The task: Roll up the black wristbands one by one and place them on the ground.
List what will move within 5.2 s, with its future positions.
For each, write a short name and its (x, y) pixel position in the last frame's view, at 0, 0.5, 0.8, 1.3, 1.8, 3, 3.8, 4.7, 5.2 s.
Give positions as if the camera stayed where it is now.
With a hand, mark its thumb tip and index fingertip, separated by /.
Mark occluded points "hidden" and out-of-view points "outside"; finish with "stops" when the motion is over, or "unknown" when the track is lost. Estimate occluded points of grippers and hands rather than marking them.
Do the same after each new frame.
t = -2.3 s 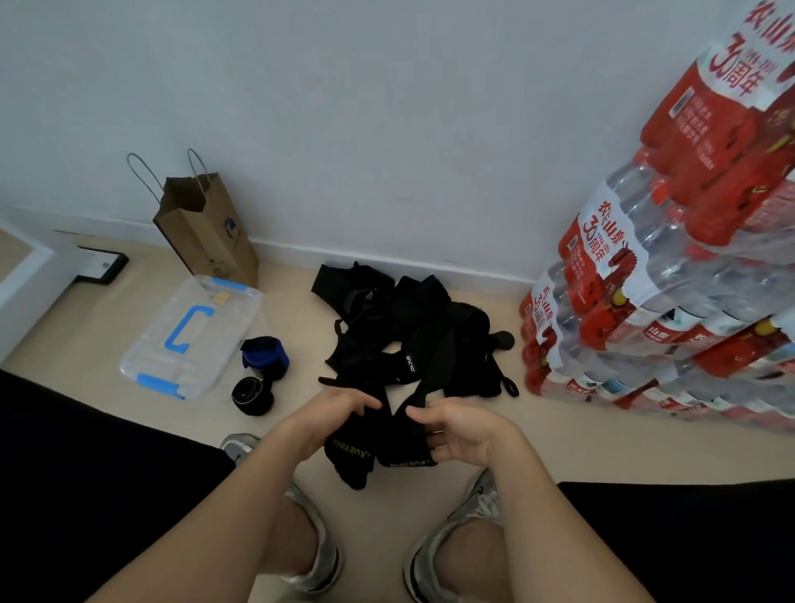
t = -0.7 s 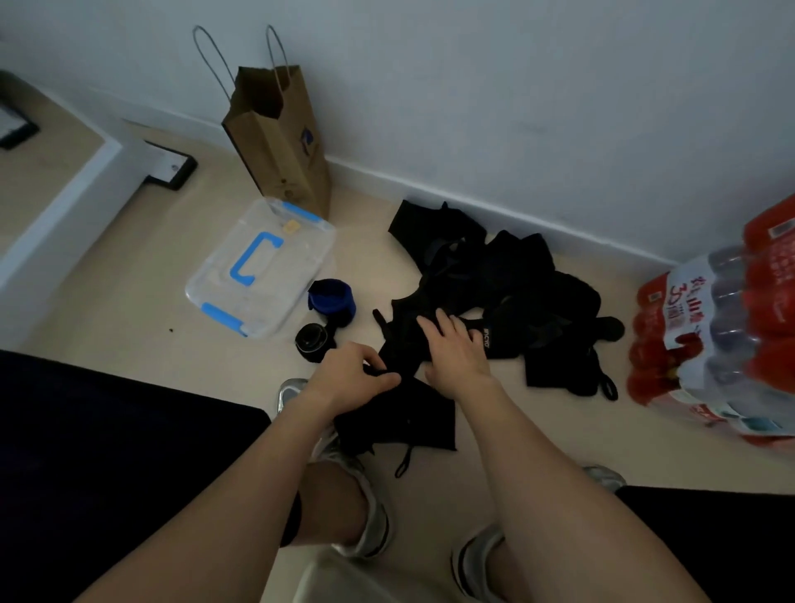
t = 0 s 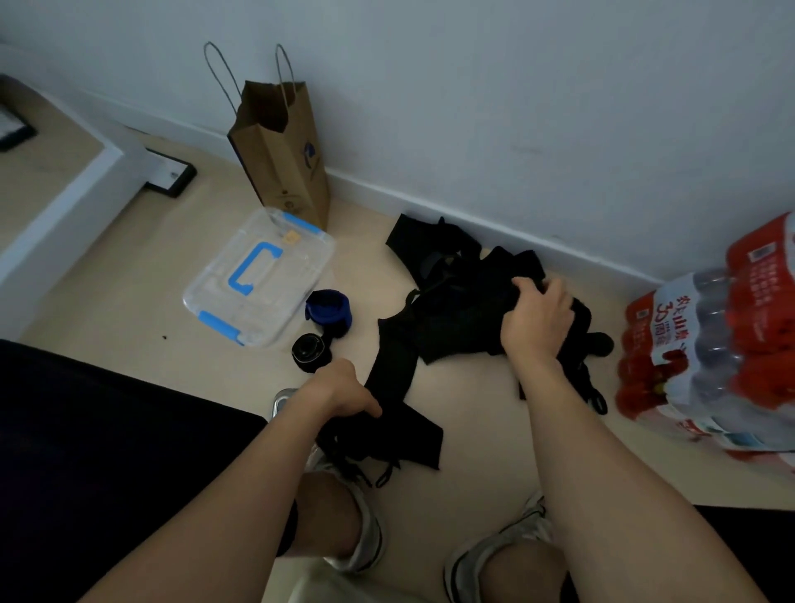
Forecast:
black wristband with yellow lettering: (385, 425) (399, 407) (427, 391) (606, 135) (695, 26) (648, 53) (608, 18) (622, 7) outside
black wristband with white logo: (470, 331) (500, 362) (499, 387) (504, 370) stops
left hand: (381, 413)/(350, 397) (428, 360)/(415, 347) (433, 318)/(445, 331) (637, 60)/(594, 145) (640, 34)/(625, 29) outside outside/(504, 72) outside outside
right hand: (521, 310)/(522, 278) (484, 345)/(480, 325) (430, 375)/(449, 340) (711, 85)/(677, 132) outside outside outside outside outside

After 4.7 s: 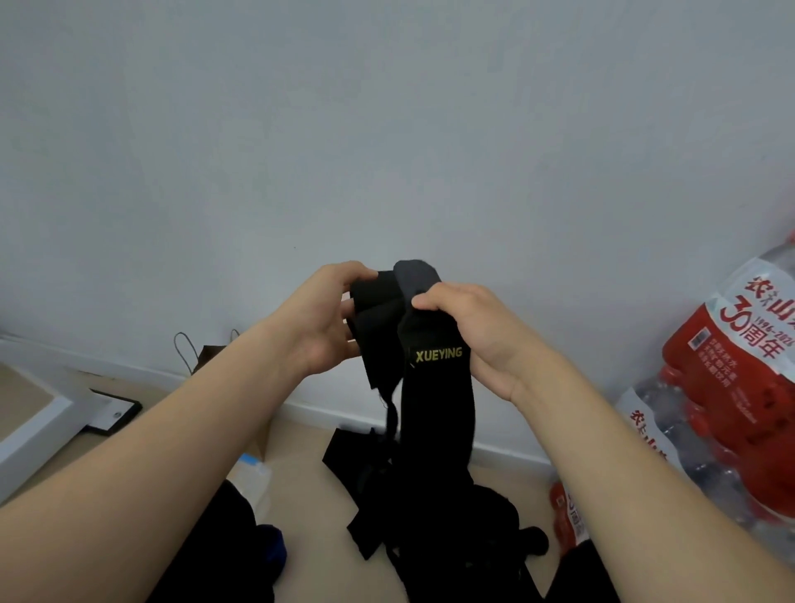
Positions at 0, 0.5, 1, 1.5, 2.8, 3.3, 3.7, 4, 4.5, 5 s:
black wristband with yellow lettering: (422, 354) (410, 337) (433, 319) (412, 336) (407, 343) (429, 381) (472, 422) (471, 458) (424, 431) (425, 381)
left hand: (376, 283)/(383, 289) (381, 264)/(401, 283) (361, 268)/(378, 261) (391, 325)/(409, 278) (381, 283)/(358, 278) (375, 342)/(427, 337) (401, 484)/(412, 489) (427, 555)/(413, 577) (400, 493)/(409, 486) (418, 371)/(424, 335)
right hand: (411, 304)/(406, 313) (421, 277)/(404, 285) (430, 280)/(410, 300) (404, 282)/(422, 283) (417, 311)/(400, 316) (416, 315)/(417, 350) (491, 399)/(476, 416) (474, 421)/(475, 415) (420, 397)/(426, 397) (436, 313)/(431, 315)

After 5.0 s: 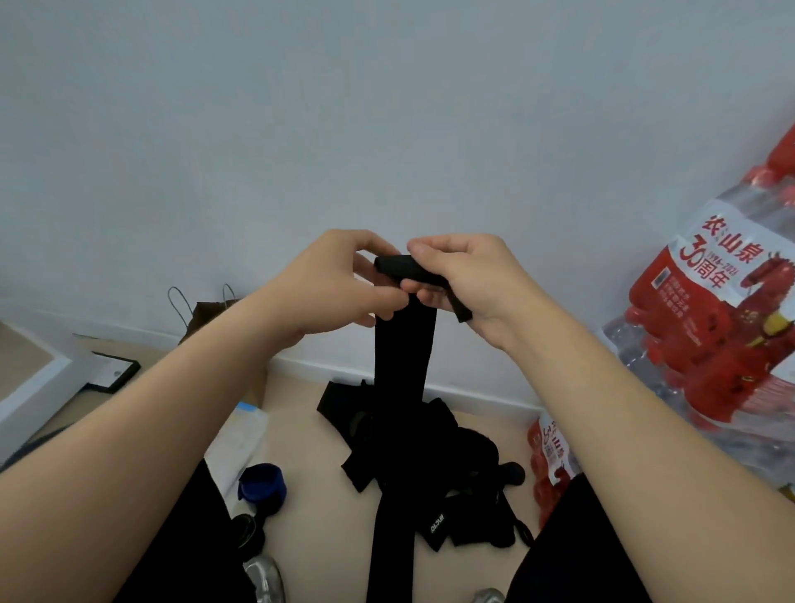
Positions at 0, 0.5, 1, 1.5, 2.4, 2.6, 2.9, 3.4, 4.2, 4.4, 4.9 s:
black wristband with yellow lettering: (405, 311) (402, 279) (418, 254) (403, 274) (393, 289) (386, 287) (391, 295) (391, 290) (384, 289) (387, 281) (387, 281)
left hand: (397, 299)/(402, 268) (402, 227)/(407, 236) (405, 210)/(424, 193) (397, 234)/(400, 228) (390, 237)/(402, 249) (387, 255)/(393, 242) (390, 242)/(399, 257) (387, 225)/(391, 262) (387, 246)/(392, 253) (381, 221)/(393, 247) (379, 245)/(388, 238)
right hand: (415, 249)/(410, 252) (430, 227)/(426, 247) (439, 203)/(434, 191) (424, 241)/(420, 226) (408, 257)/(406, 244) (408, 261)/(406, 260) (408, 269)/(405, 258) (406, 263)/(401, 261) (404, 253)/(396, 258) (406, 247)/(396, 239) (399, 263)/(400, 266)

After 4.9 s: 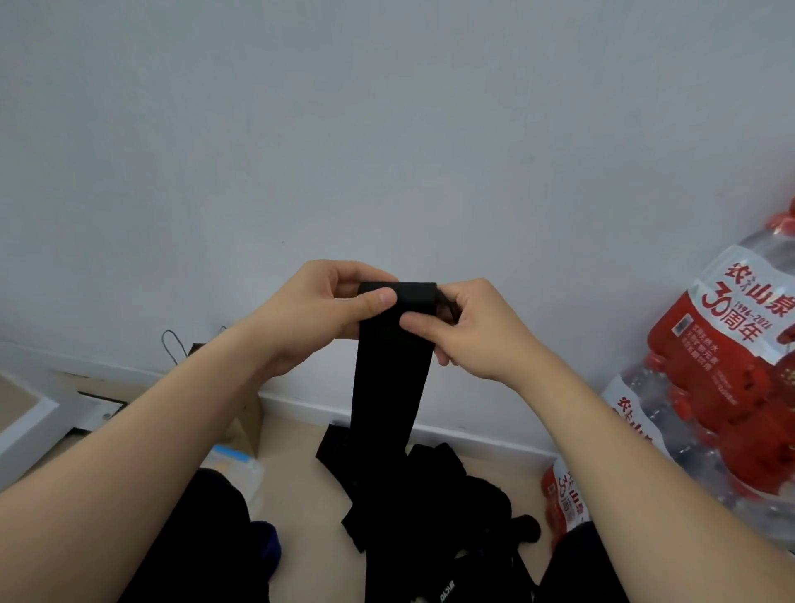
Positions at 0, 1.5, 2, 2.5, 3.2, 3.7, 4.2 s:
black wristband with yellow lettering: (395, 336) (393, 337) (394, 321) (398, 320) (391, 307) stops
left hand: (386, 298)/(396, 290) (402, 295)/(404, 283) (394, 271)/(399, 293) (393, 284)/(399, 293) (395, 306)/(395, 277) (364, 279)/(393, 283) (391, 287)/(402, 268)
right hand: (408, 316)/(409, 318) (414, 284)/(408, 303) (416, 293)/(412, 275) (412, 297)/(422, 266) (423, 280)/(427, 262) (414, 286)/(426, 261) (409, 289)/(410, 279)

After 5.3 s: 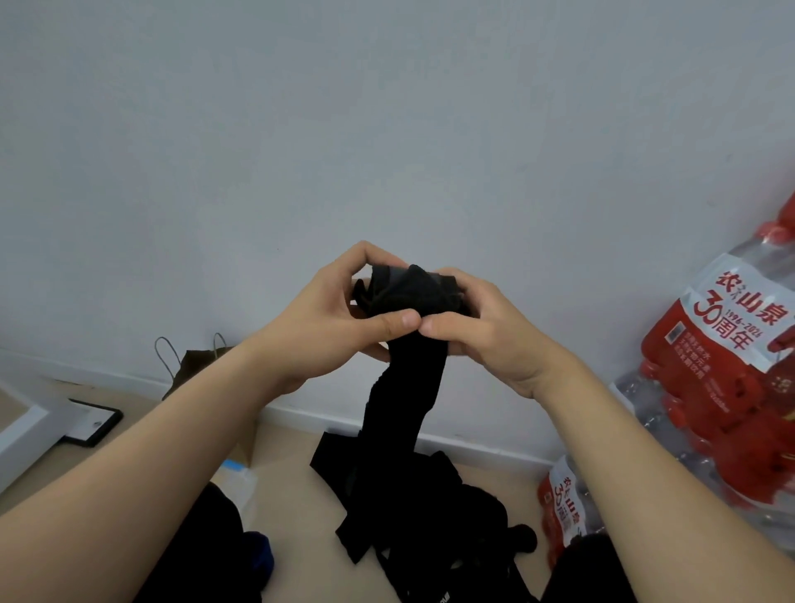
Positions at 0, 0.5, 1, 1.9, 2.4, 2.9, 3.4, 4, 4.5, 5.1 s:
black wristband with yellow lettering: (410, 305) (396, 304) (396, 312) (376, 310) (374, 313) (378, 307) (375, 311) (406, 306) (419, 309) (412, 282)
left hand: (412, 316)/(404, 282) (397, 285)/(378, 266) (388, 322)/(375, 283) (361, 262)/(364, 270) (365, 297)/(358, 277) (368, 270)/(386, 286) (355, 310)/(374, 270) (396, 336)/(402, 313) (408, 349)/(400, 285) (421, 328)/(395, 255)
right hand: (421, 327)/(413, 294) (388, 332)/(378, 307) (413, 274)/(380, 298) (390, 277)/(374, 282) (383, 301)/(365, 308) (384, 282)/(373, 280) (386, 315)/(409, 289) (427, 280)/(425, 291) (435, 285)/(423, 291) (450, 271)/(429, 276)

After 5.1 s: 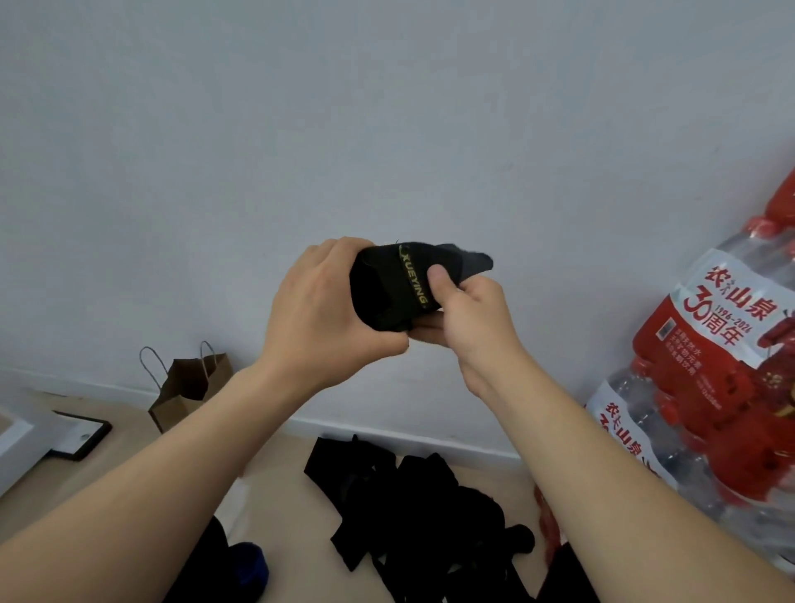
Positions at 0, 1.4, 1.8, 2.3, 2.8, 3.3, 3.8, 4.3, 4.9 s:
black wristband with yellow lettering: (397, 286) (387, 306) (381, 326) (367, 378) (299, 585) outside outside outside outside
black wristband with white logo: (432, 594) (432, 594) (432, 594) (432, 594) (432, 594) (432, 594) outside outside outside
left hand: (407, 333)/(379, 259) (409, 316)/(388, 290) (380, 327)/(373, 281) (382, 369)/(375, 362) outside/(306, 548) outside/(289, 587) outside/(303, 595) (371, 541)/(387, 565) outside
right hand: (436, 274)/(416, 279) (400, 297)/(392, 300) (385, 290)/(359, 316) (396, 309)/(392, 345) outside outside outside/(427, 598) (399, 576)/(393, 561) outside

